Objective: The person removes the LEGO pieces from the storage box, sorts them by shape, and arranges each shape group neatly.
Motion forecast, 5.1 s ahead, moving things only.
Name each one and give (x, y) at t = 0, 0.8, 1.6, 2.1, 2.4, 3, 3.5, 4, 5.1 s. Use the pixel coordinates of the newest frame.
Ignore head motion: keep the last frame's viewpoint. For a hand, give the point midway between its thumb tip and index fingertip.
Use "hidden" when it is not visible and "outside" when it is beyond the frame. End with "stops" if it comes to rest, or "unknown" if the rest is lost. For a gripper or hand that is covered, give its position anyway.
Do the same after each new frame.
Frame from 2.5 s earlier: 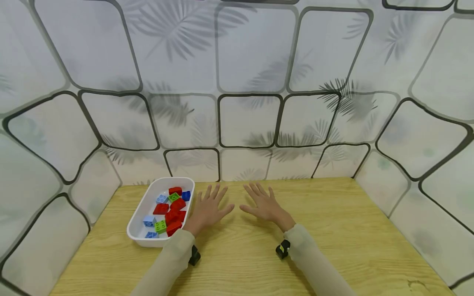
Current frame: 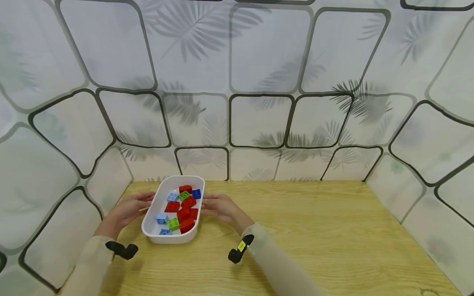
white storage box: (174, 209) (201, 206) (219, 203) stops
red LEGO brick: (183, 215) (183, 215) (183, 215) (183, 215) (183, 215) (183, 215) (183, 215) (224, 208) (224, 206)
left hand: (155, 197) (181, 194) (197, 193) stops
right hand: (203, 199) (227, 196) (242, 194) (243, 194) (243, 193) (229, 186) (224, 202) stops

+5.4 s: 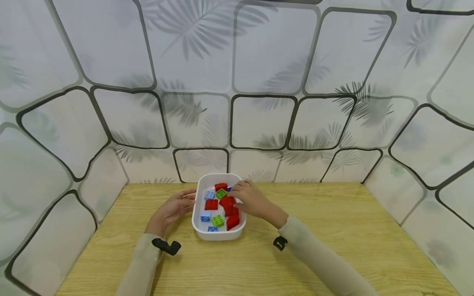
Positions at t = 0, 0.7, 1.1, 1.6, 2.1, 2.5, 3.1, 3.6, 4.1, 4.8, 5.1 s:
red LEGO brick: (229, 205) (254, 186) (266, 190) (265, 194) (259, 198) stops
right hand: (231, 201) (256, 186) (266, 191) (265, 195) (261, 202) (261, 204) (259, 204) (257, 200) (251, 194) (241, 191) (236, 194)

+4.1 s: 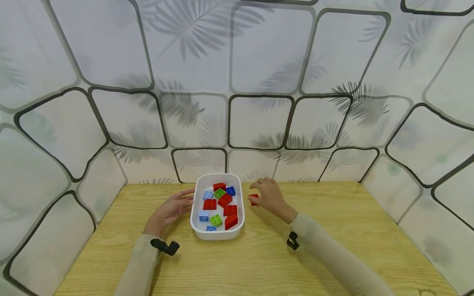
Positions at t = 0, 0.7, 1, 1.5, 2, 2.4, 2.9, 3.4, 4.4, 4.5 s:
red LEGO brick: (231, 222) (231, 222) (231, 222) (231, 222) (231, 222) (231, 222) (229, 222) (229, 221) (225, 214) (225, 213)
right hand: (249, 193) (239, 191) (234, 194) (224, 201) (224, 211) (227, 218) (228, 222) (227, 222) (224, 214) (223, 214)

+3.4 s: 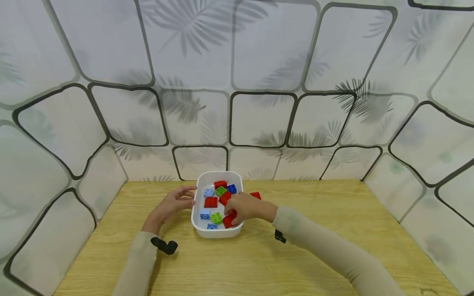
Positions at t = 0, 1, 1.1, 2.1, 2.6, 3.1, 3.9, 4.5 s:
red LEGO brick: (230, 220) (226, 212) (226, 212) (242, 189) (265, 189) (268, 196) stops
right hand: (228, 220) (225, 213) (224, 213) (241, 189) (265, 189) (267, 196) stops

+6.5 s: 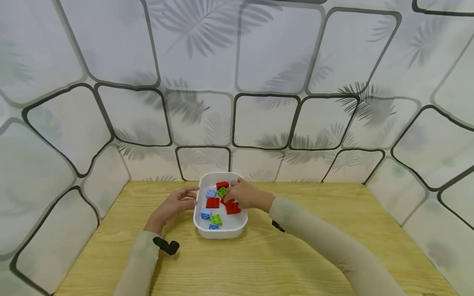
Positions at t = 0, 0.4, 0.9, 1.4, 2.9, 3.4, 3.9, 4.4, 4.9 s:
red LEGO brick: (233, 209) (232, 208) (229, 210) (230, 212) (226, 214) (225, 208) (232, 192) (256, 188) (276, 188)
right hand: (232, 203) (232, 204) (229, 210) (229, 213) (225, 215) (222, 209) (231, 192) (255, 188) (275, 189)

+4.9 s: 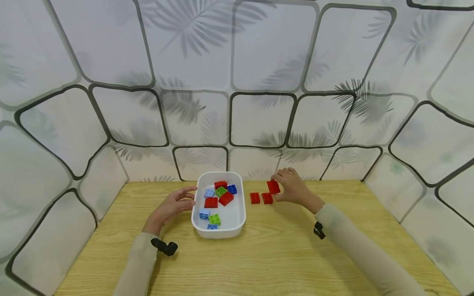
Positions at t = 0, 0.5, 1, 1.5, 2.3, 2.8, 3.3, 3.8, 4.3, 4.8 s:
red LEGO brick: (273, 187) (279, 192) (279, 197) stops
right hand: (273, 188) (280, 193) (279, 198) (278, 199) (277, 197) (268, 189) (244, 187) (228, 194) (225, 199) (225, 200)

